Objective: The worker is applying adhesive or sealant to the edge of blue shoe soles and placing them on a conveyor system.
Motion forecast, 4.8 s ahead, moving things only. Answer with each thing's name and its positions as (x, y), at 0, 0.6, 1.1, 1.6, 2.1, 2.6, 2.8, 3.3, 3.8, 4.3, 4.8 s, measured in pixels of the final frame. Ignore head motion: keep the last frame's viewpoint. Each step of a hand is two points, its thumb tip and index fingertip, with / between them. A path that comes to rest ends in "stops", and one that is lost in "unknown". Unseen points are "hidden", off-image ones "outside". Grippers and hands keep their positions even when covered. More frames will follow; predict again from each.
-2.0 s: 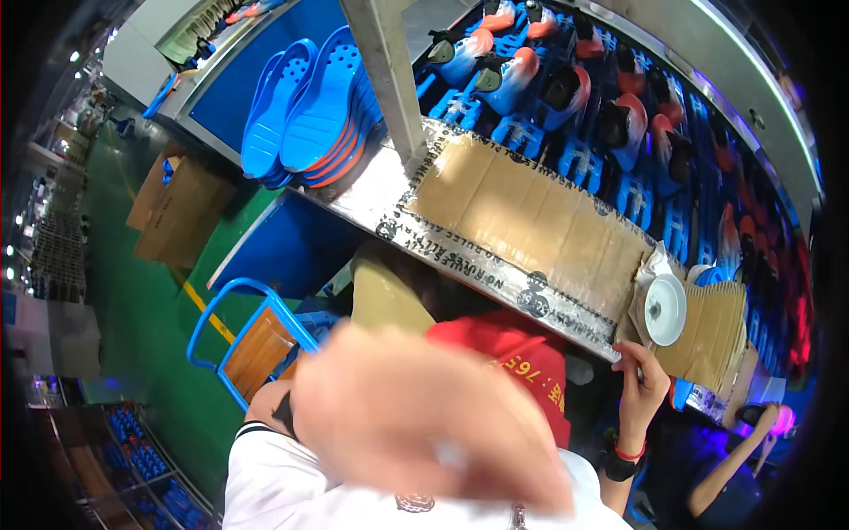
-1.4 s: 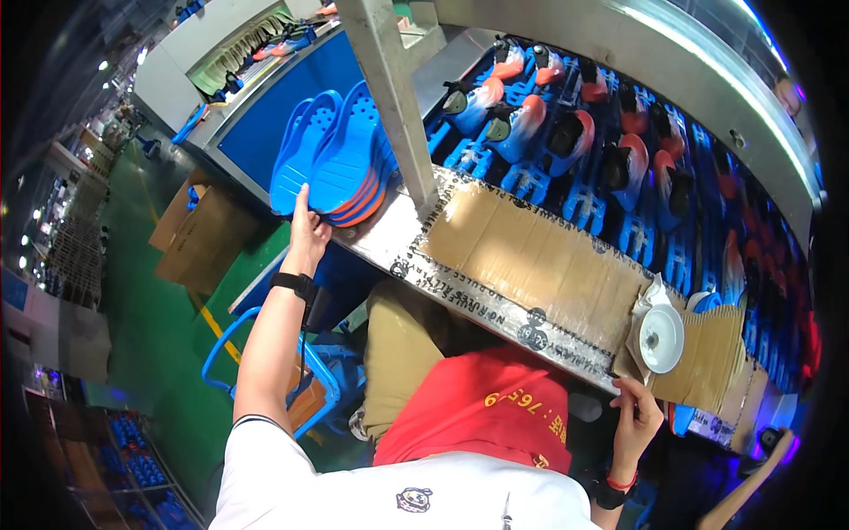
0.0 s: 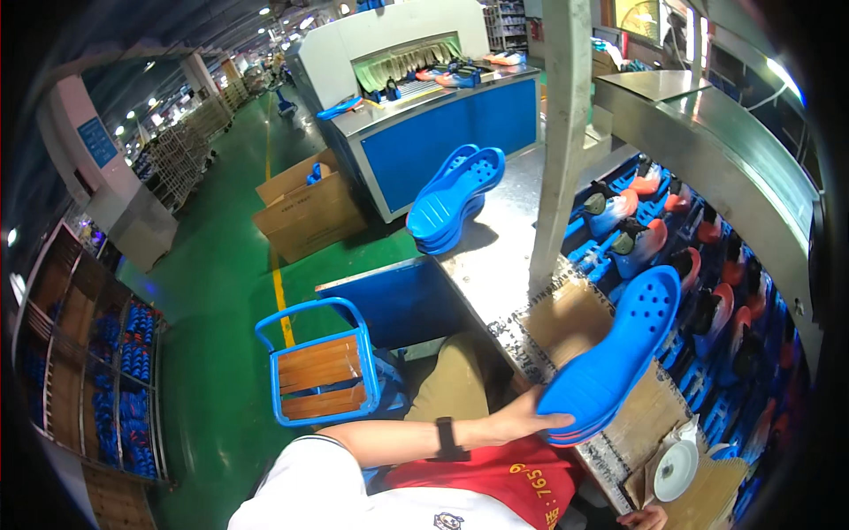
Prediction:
stack of blue and orange soles: (610, 358) (664, 388) (670, 409) (682, 394) stops
small glue brush: hidden hidden (691, 528) hidden (677, 466) (672, 463) (677, 462) (669, 458) (660, 458) (668, 457) hidden
blue shoe sole: hidden hidden hidden (641, 375) (644, 352) (641, 330) (652, 332) (681, 332) (694, 353) (694, 350) (748, 401)
left hand: (571, 420)/(576, 390) (602, 434)/(600, 410) (585, 427)/(589, 396) (611, 414)/(603, 392) (624, 374)/(626, 364) (629, 418)/(644, 371) (642, 420)/(655, 375) (655, 434)/(665, 392) (651, 440)/(666, 393) (651, 443)/(666, 396) (705, 483)/(726, 430)

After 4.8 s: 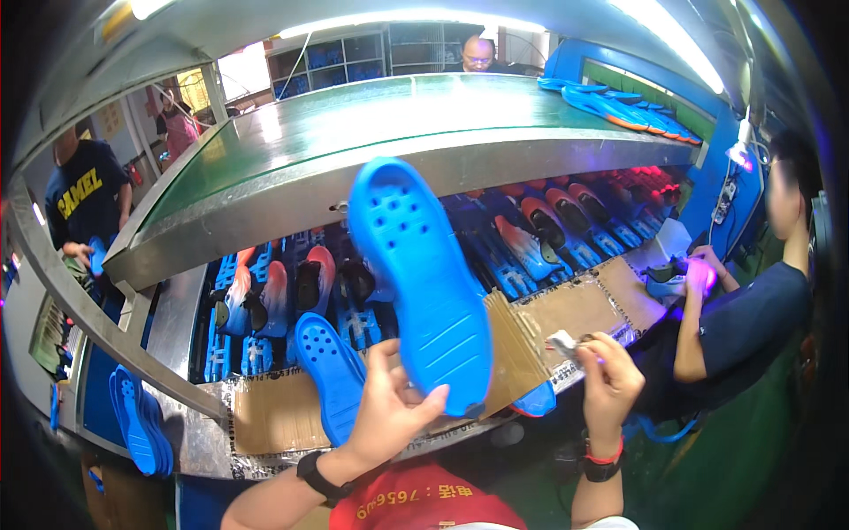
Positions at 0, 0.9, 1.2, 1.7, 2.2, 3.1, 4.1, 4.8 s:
small glue brush: (566, 344) (495, 390) (473, 400) (427, 420) (394, 432) (544, 375) (479, 401) (454, 417)
blue shoe sole: (427, 285) (532, 96) (532, 96) (532, 96) (532, 96) (532, 96) hidden hidden
blue shoe sole: (332, 375) (332, 375) (336, 387) (294, 364) (312, 349) (431, 286) (500, 92) (500, 92)
left hand: (447, 388)/(409, 344) (326, 407)/(293, 387) (344, 428)/(327, 429) (355, 426)/(318, 395) (368, 432)/(331, 402) (447, 379)/(405, 333) (181, 429)/(162, 431) (138, 441)/(127, 459)
right hand: (583, 352)/(588, 346) (511, 393)/(517, 386) (489, 402)/(496, 394) (445, 425)/(448, 416) (410, 438)/(411, 428) (555, 384)/(561, 379) (499, 398)/(502, 395) (472, 413)/(474, 407)

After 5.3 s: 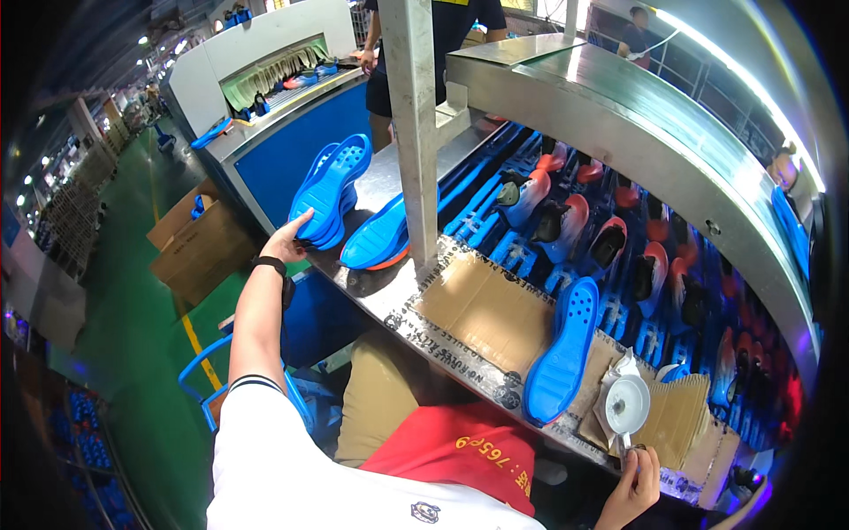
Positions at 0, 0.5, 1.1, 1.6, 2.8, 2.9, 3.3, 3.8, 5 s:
stack of blue soles: (329, 192) (293, 226) (449, 264) stops
small glue brush: (625, 445) (616, 437) (608, 436) (601, 431) (597, 422) (601, 419) (603, 420) (605, 422) (601, 432)
blue shoe sole: hidden hidden hidden (448, 263) (533, 321) (532, 316) (532, 322) (528, 334) (494, 335)
left hand: (311, 210)/(307, 224) (258, 269)/(275, 264) (400, 283)/(402, 289) (403, 263)/(399, 256) (518, 404)/(529, 366) (528, 401)/(534, 371) (523, 406)/(530, 371) (519, 415)/(525, 390) (482, 416)/(488, 386)
right hand: (636, 453)/(642, 450) (624, 447)/(632, 445) (608, 448)/(617, 446) (601, 441)/(610, 439) (597, 433)/(606, 431) (600, 431)/(610, 429) (605, 431)/(614, 429) (605, 433)/(616, 426) (601, 445)/(611, 438)

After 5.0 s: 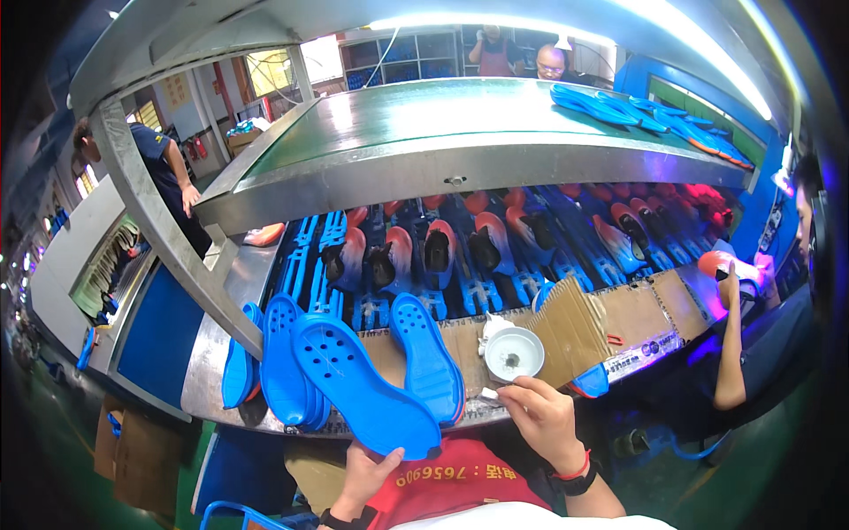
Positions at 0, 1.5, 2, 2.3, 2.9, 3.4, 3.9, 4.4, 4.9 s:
small glue brush: (494, 395) (489, 381) (489, 383) (487, 383) (486, 385) (489, 386) (493, 381) (514, 367) (523, 370)
blue shoe sole: (362, 388) (375, 366) (373, 368) (364, 363) (369, 365) (369, 363) (367, 360) (389, 348) (352, 384)
left hand: (401, 451)/(388, 427) (419, 425)/(408, 404) (410, 425)/(401, 410) (408, 423)/(399, 404) (408, 428)/(400, 409) (407, 426)/(399, 409) (407, 420)/(400, 406) (425, 413)/(409, 386) (401, 449)/(387, 424)
right hand: (507, 402)/(506, 392) (498, 390)/(504, 382) (499, 389)/(504, 382) (498, 389)/(505, 381) (497, 391)/(501, 384) (499, 391)/(505, 384) (502, 387)/(507, 379) (514, 365)/(515, 359) (524, 375)/(525, 370)

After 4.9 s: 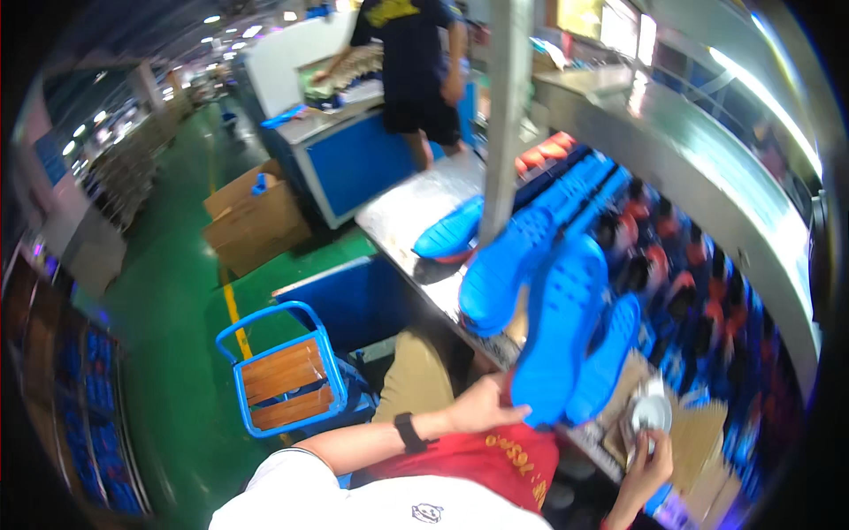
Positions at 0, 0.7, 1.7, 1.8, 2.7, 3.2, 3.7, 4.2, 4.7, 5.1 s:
small glue brush: (646, 435) (645, 417) (641, 412) (641, 409) (641, 408) (713, 486) (674, 455) (645, 423) (641, 415) (654, 420)
blue shoe sole: (558, 331) (547, 324) (666, 320) (668, 320) (673, 319) (783, 366) hidden hidden hidden hidden
blue shoe sole: hidden hidden (553, 270) (553, 270) (553, 270) (553, 270) (553, 270) (479, 260) (576, 297) (658, 318)
left hand: (529, 412)/(537, 383) (519, 404)/(525, 383) (620, 392)/(623, 373) (620, 392)/(623, 376) (619, 396)/(616, 382) (719, 437)/(740, 374) (704, 386)/(736, 349) (441, 281)/(432, 266) (552, 354)/(555, 321) (621, 394)/(626, 358)
right hand: (643, 439)/(648, 436) (651, 417)/(654, 419) (647, 423)/(657, 417) (645, 419)/(654, 413) (646, 415)/(654, 413) (712, 500)/(712, 501) (676, 469)/(683, 468) (652, 428)/(656, 429) (644, 420)/(648, 421) (663, 427)/(668, 424)

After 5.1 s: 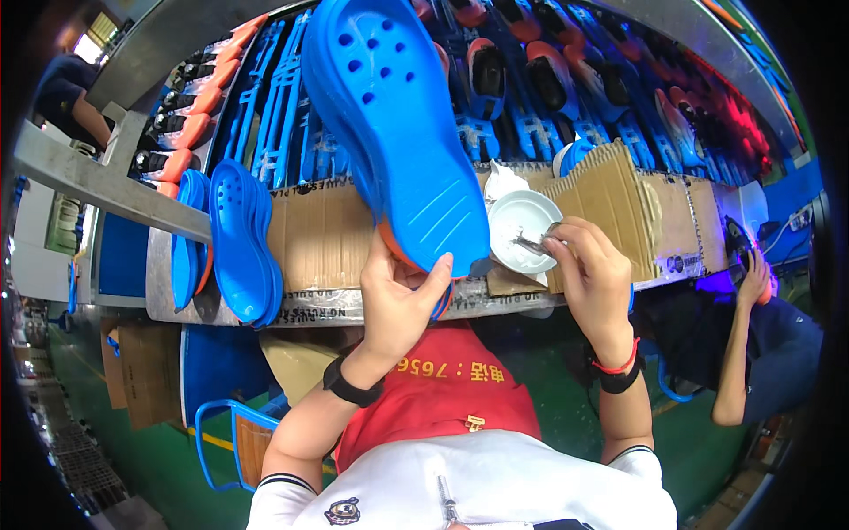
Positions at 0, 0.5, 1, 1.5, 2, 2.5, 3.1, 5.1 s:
small glue brush: (532, 244) (494, 260) (499, 260) (684, 265) (577, 256) (514, 241) (525, 253) (624, 261)
blue shoe sole: (405, 139) (427, 137) (446, 139) (692, 48) hidden hidden hidden hidden
blue shoe sole: (397, 212) (397, 212) (397, 212) (397, 212) (397, 212) (398, 226) (394, 145) hidden
left hand: (449, 258)/(417, 212) (454, 263)/(414, 216) (460, 265)/(420, 217) (663, 189)/(618, 78) (506, 144)/(476, 60) (370, 267)/(357, 263) (442, 259)/(401, 206) outside
right hand: (553, 243)/(558, 237) (516, 264)/(521, 254) (518, 262)/(525, 251) (696, 280)/(702, 281) (595, 264)/(604, 258) (521, 244)/(529, 243) (540, 261)/(549, 252) (642, 272)/(652, 271)

